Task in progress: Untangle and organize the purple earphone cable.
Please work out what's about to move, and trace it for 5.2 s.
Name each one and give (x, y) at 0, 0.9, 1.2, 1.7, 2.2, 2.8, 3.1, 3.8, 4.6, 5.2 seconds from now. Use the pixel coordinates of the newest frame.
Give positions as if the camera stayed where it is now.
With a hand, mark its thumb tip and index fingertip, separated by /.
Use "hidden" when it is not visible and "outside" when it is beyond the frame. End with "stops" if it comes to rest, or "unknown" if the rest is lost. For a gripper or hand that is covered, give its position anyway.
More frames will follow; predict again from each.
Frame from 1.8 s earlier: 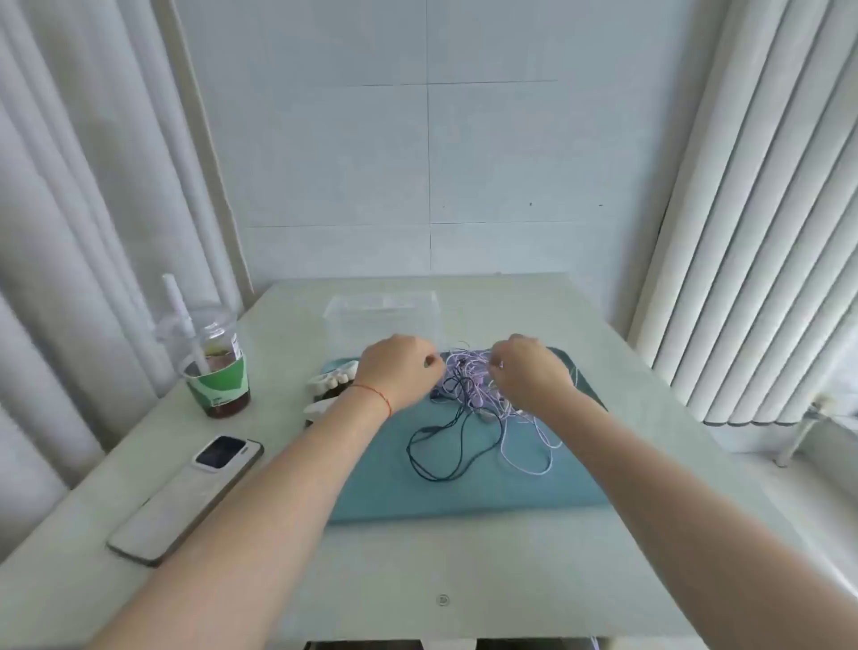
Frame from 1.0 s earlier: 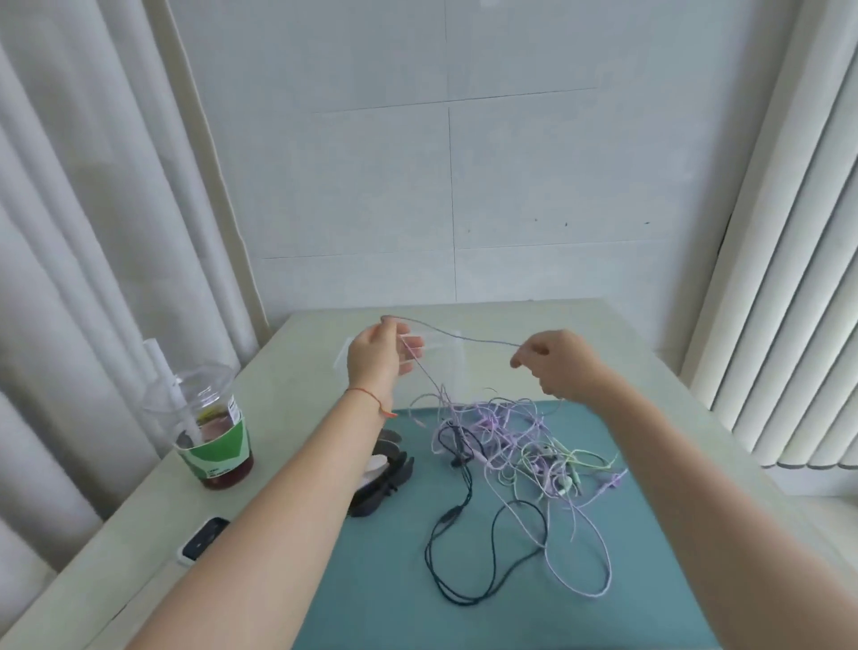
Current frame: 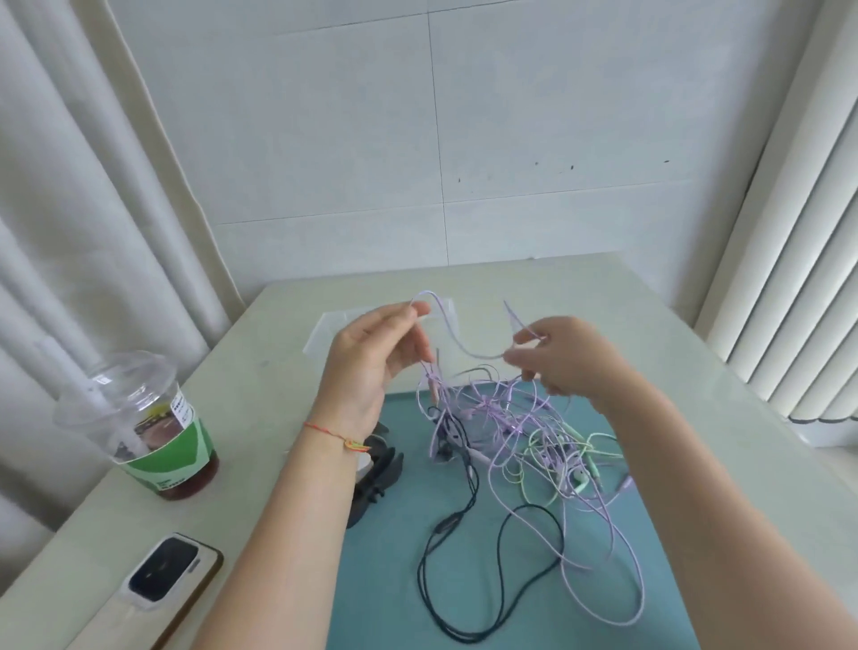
black earphone cable: (469, 536) (469, 536) (469, 536) (469, 536) (469, 536) (469, 536) (469, 536) (461, 500) (460, 496) (465, 507)
left hand: (414, 315)/(430, 313) (462, 374)/(465, 387) (460, 352)/(466, 359) (469, 376)/(477, 372) (460, 354)/(448, 362) (446, 370)/(449, 377) (471, 395)/(477, 391) (447, 361)/(449, 370) (448, 373)/(462, 328) (427, 375)/(448, 357)
right hand: (506, 354)/(519, 346) (560, 257)/(554, 265) (514, 333)/(510, 306) (490, 316)/(480, 330) (516, 315)/(515, 325) (538, 284)/(521, 294) (514, 297)/(501, 302) (482, 364)/(489, 382) (466, 355)/(471, 359) (484, 340)/(481, 347)

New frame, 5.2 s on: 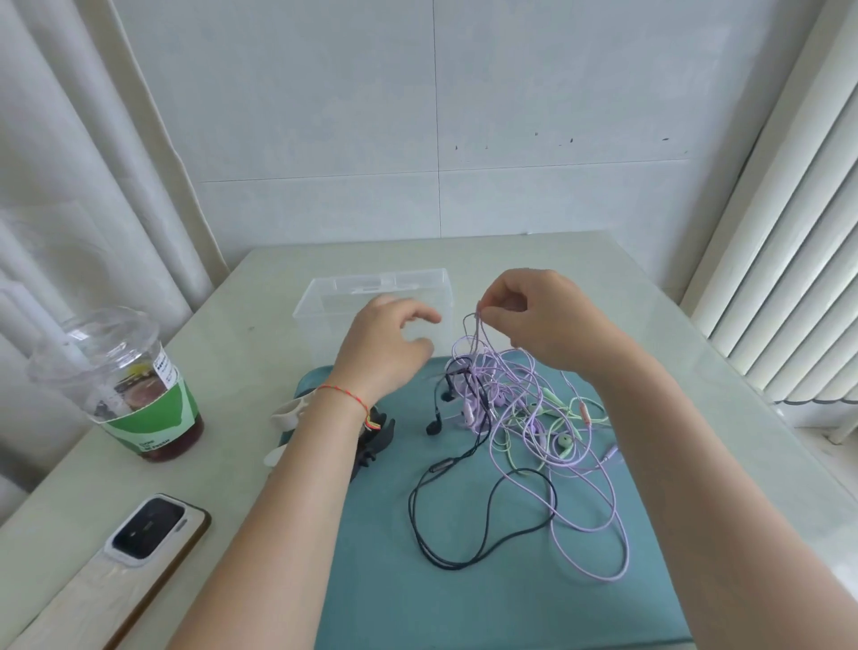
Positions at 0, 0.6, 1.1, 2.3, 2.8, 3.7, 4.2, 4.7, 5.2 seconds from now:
left hand: (423, 342)/(444, 325) (419, 285)/(427, 292) (463, 316)/(470, 319) (392, 337)/(393, 349) (441, 333)/(453, 340) (463, 332)/(462, 341) (464, 345)/(468, 340) (460, 338)/(458, 329) (448, 320)/(447, 303)
right hand: (483, 307)/(480, 314) (502, 299)/(487, 301) (482, 301)/(469, 303) (571, 233)/(563, 233) (552, 221)/(553, 229) (498, 270)/(496, 271) (530, 307)/(533, 291) (480, 343)/(467, 346) (475, 326)/(481, 333)

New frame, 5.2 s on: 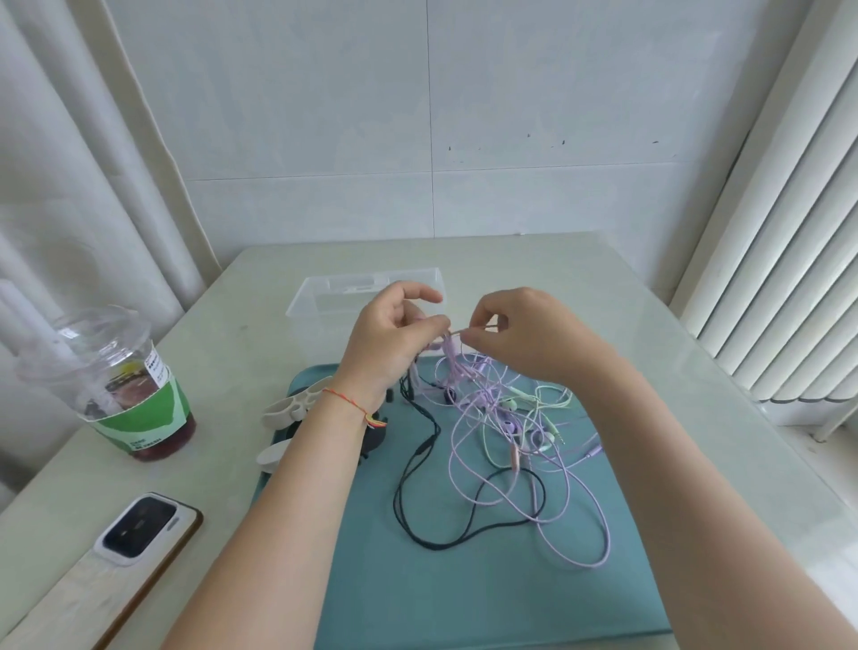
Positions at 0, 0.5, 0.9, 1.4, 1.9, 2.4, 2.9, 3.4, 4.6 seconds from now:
black earphone cable: (437, 466) (445, 456) (438, 454) (426, 452) stops
left hand: (441, 319)/(440, 302) (463, 339)/(461, 317) (445, 313)/(447, 319) (432, 316)/(440, 307) (417, 351)/(438, 326) (431, 353)/(444, 333) (405, 283)/(430, 308) (450, 317)/(470, 319) (436, 318)/(443, 336)
right hand: (467, 325)/(473, 332) (492, 296)/(475, 311) (507, 275)/(489, 284) (524, 287)/(504, 291) (545, 251)/(533, 251) (534, 241)/(523, 243) (478, 313)/(474, 310) (487, 275)/(474, 318) (507, 298)/(505, 310)

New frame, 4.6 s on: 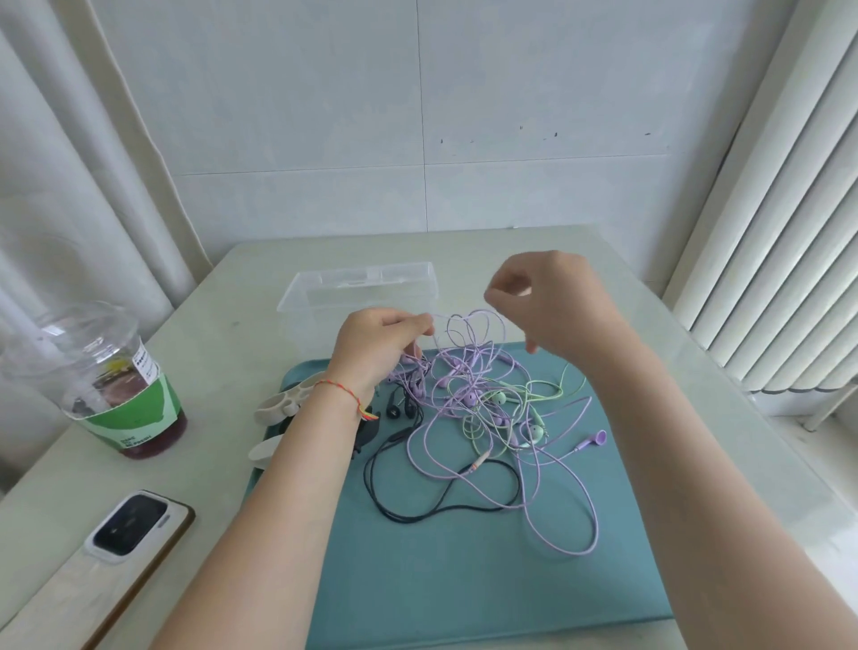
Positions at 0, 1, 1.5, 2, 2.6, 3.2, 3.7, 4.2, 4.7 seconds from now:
purple earphone cable: (466, 382) (469, 382) (468, 381) (461, 381) (462, 387) (461, 375) (479, 370) (475, 368) (474, 378)
black earphone cable: (416, 456) (416, 456) (416, 456) (416, 456) (416, 456) (414, 428) (430, 429) (430, 417) (427, 434)
left hand: (427, 312)/(435, 329) (424, 348)/(437, 336) (447, 325)/(461, 319) (439, 320)/(438, 332) (454, 326)/(455, 331) (400, 316)/(409, 318) (458, 354)/(441, 335) (416, 326)/(418, 334) (453, 299)/(464, 304)
right hand: (498, 290)/(497, 303) (532, 222)/(527, 220) (498, 246)/(496, 245) (505, 289)/(458, 267) (458, 328)/(459, 319) (459, 318)/(456, 326) (478, 280)/(479, 293) (521, 254)/(515, 263) (452, 316)/(467, 320)

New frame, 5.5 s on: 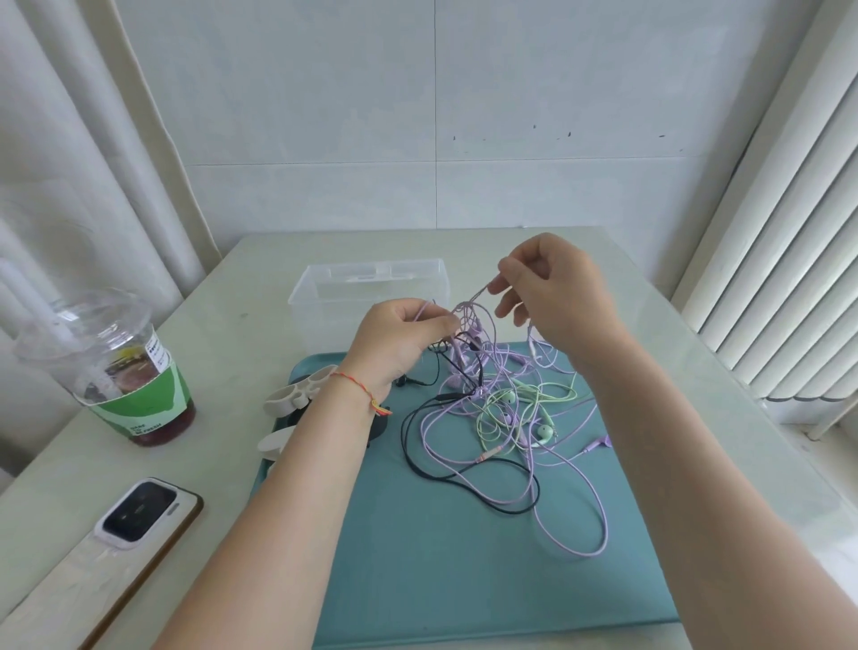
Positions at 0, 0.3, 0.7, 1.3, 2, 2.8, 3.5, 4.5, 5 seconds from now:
left hand: (456, 321)/(453, 324) (447, 303)/(450, 308) (442, 291)/(445, 292) (479, 309)/(480, 309) (469, 317)/(475, 339) (446, 307)/(453, 321) (459, 331)/(471, 313) (438, 311)/(445, 308) (414, 327)/(426, 358)
right hand: (509, 265)/(508, 272) (485, 305)/(489, 297) (475, 322)/(486, 330) (491, 282)/(493, 297) (503, 265)/(499, 279) (472, 320)/(468, 318) (476, 300)/(480, 313) (488, 300)/(491, 315) (489, 303)/(486, 310)

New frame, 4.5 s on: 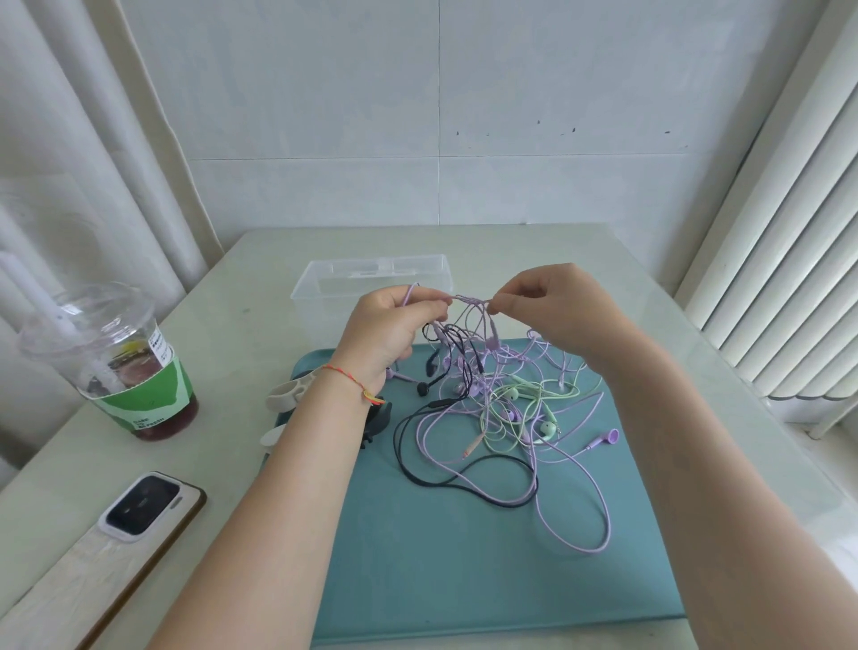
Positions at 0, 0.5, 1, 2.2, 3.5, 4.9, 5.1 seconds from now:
purple earphone cable: (489, 373) (491, 375) (481, 389) (477, 397) (482, 393) (486, 379) (484, 382)
left hand: (441, 307)/(449, 303) (418, 323)/(430, 353) (401, 420)/(395, 444) (383, 276)/(390, 275) (302, 364)/(295, 375) (448, 304)/(464, 313) (447, 310)/(457, 312)
right hand: (492, 296)/(495, 311) (493, 298)/(490, 306) (493, 324)/(492, 331) (446, 238)/(462, 254) (456, 284)/(474, 322) (458, 313)/(461, 316) (469, 324)/(462, 324)

